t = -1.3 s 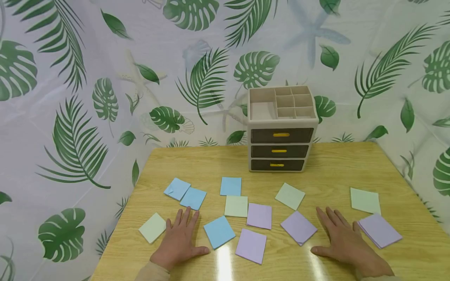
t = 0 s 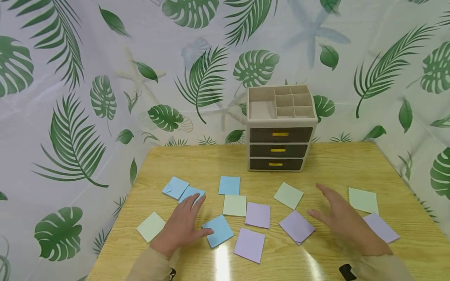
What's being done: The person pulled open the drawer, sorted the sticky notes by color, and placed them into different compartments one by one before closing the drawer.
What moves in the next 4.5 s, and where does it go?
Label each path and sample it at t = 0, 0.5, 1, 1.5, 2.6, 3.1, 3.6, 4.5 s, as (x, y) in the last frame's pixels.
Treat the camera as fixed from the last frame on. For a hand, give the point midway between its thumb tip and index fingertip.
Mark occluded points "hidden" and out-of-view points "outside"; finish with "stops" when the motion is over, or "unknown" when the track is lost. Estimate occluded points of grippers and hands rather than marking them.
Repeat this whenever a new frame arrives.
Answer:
left hand: (217, 207) (230, 174) (245, 143) (265, 122) (269, 124) (269, 125) (266, 126) (280, 137)
right hand: (312, 191) (313, 158) (315, 123) (310, 103) (293, 110) (294, 110) (303, 104) (304, 106)

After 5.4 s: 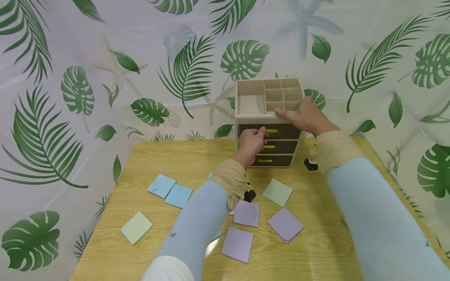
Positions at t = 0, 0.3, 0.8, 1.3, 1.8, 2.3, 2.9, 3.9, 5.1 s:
translucent dark drawer with yellow handle: (271, 131) (271, 131) (271, 134) (271, 137) (272, 142) (271, 148) (270, 150) stops
left hand: (270, 133) (270, 134) (270, 137) (271, 141) (272, 149) (271, 156) (270, 158) (272, 164) (271, 165)
right hand: (293, 107) (293, 107) (297, 107) (300, 110) (301, 110) (302, 115) (301, 112) (301, 118) (299, 118)

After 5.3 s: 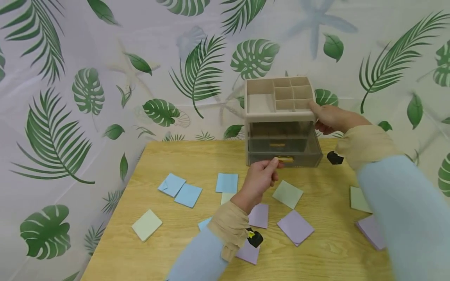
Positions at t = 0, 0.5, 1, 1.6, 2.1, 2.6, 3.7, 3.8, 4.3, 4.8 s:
purple sticky note pad: (295, 227) (295, 227) (295, 227) (293, 225) (292, 224) (291, 224) (295, 220) (296, 217) (296, 194) (300, 154)
left hand: (283, 163) (262, 184) (256, 201) (265, 217) (263, 213) (252, 178) (260, 153) (260, 153) unknown
right hand: (311, 115) (345, 124) (320, 185) (301, 219) (301, 221) (299, 220) (304, 202) (304, 199) (305, 180) (312, 145)

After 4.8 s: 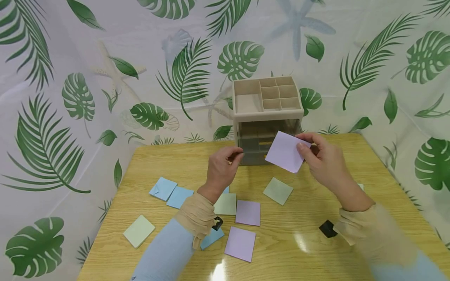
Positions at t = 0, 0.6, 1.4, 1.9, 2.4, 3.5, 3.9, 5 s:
purple sticky note pad: (287, 151) (280, 128) (262, 139) (254, 144) (255, 147) (254, 150) stops
right hand: (298, 142) (290, 119) (268, 130) (260, 134) (260, 136) (263, 140) (266, 133) (262, 204)

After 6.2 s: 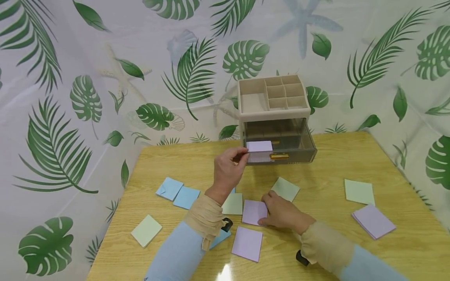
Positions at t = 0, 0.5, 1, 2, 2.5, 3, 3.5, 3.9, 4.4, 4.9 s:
purple sticky note pad: (255, 212) (255, 213) (256, 211) (263, 207) (273, 198) (278, 148) (266, 129) (265, 137) (259, 144) (258, 146)
right hand: (264, 207) (264, 207) (265, 202) (271, 195) (279, 181) (286, 138) (274, 119) (269, 127) (263, 135) (263, 136)

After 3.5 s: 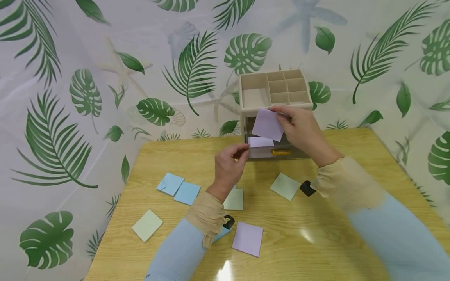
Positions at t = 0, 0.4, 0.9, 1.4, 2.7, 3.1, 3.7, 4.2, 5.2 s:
purple sticky note pad: (269, 125) (267, 133) (261, 140) (260, 142) stops
right hand: (276, 114) (271, 122) (264, 131) (265, 132) (265, 133) (264, 133) (259, 142) (255, 203) (255, 226)

